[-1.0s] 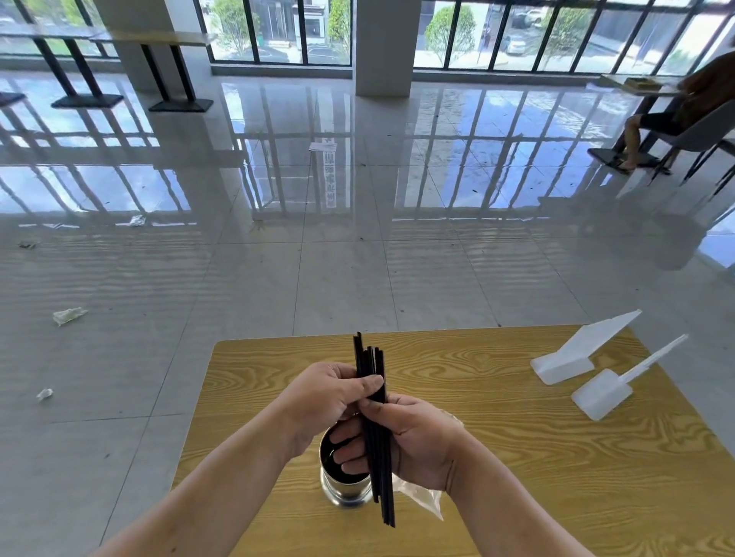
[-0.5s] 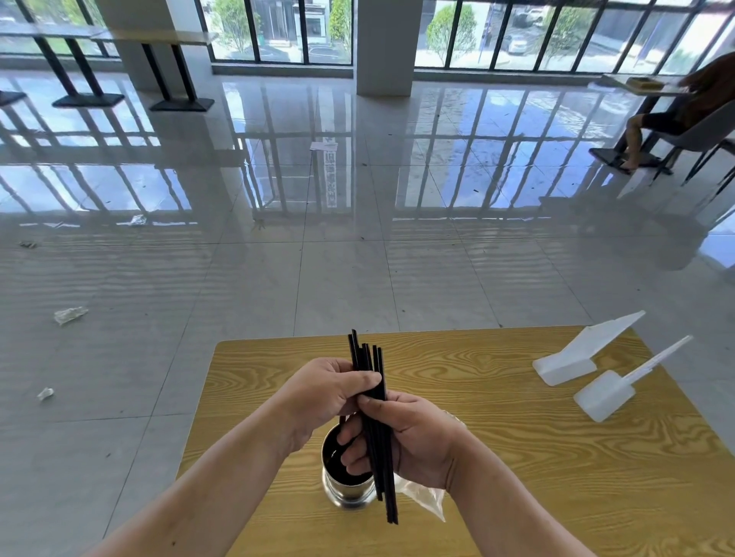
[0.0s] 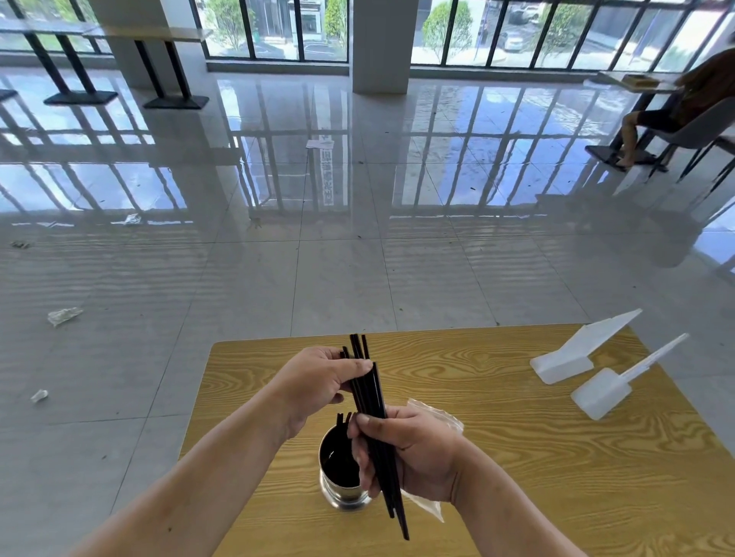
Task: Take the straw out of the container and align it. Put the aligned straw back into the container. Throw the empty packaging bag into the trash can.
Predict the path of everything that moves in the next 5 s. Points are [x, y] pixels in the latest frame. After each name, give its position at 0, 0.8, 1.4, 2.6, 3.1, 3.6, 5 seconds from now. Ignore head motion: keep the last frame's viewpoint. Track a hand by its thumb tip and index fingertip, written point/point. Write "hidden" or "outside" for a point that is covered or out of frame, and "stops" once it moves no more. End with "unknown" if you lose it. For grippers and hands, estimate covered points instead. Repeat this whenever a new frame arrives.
bundle of black straws: [377, 431] [418, 367] [363, 395] [359, 445] stops
clear plastic packaging bag: [430, 459] [430, 459] [430, 459] [442, 452] [479, 443] [476, 431] outside
left hand: [369, 360]/[373, 371] [414, 400]/[436, 387] [386, 353]/[385, 362] [430, 429]/[405, 380] [436, 482]/[438, 415] [446, 503]/[433, 439] outside
right hand: [353, 420]/[348, 438] [401, 330]/[391, 352] [359, 384]/[351, 380] [443, 419]/[450, 402] [459, 445]/[460, 425] [456, 458]/[446, 461] outside

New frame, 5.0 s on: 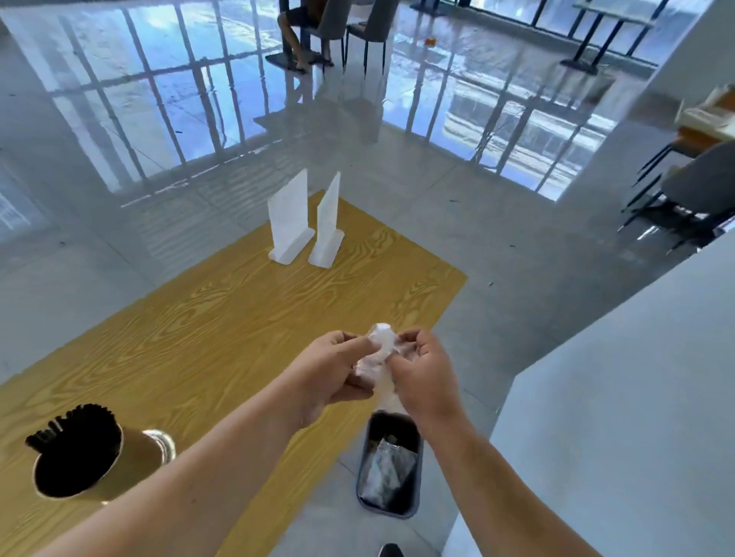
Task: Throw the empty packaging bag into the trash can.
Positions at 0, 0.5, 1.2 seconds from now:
clear plastic packaging bag: [380, 354] [465, 347] [425, 430]
left hand: [380, 348]/[369, 353] [457, 358]/[454, 365] [402, 380]/[385, 344]
right hand: [384, 355]/[395, 343] [455, 341]/[446, 351] [428, 431]/[428, 424]

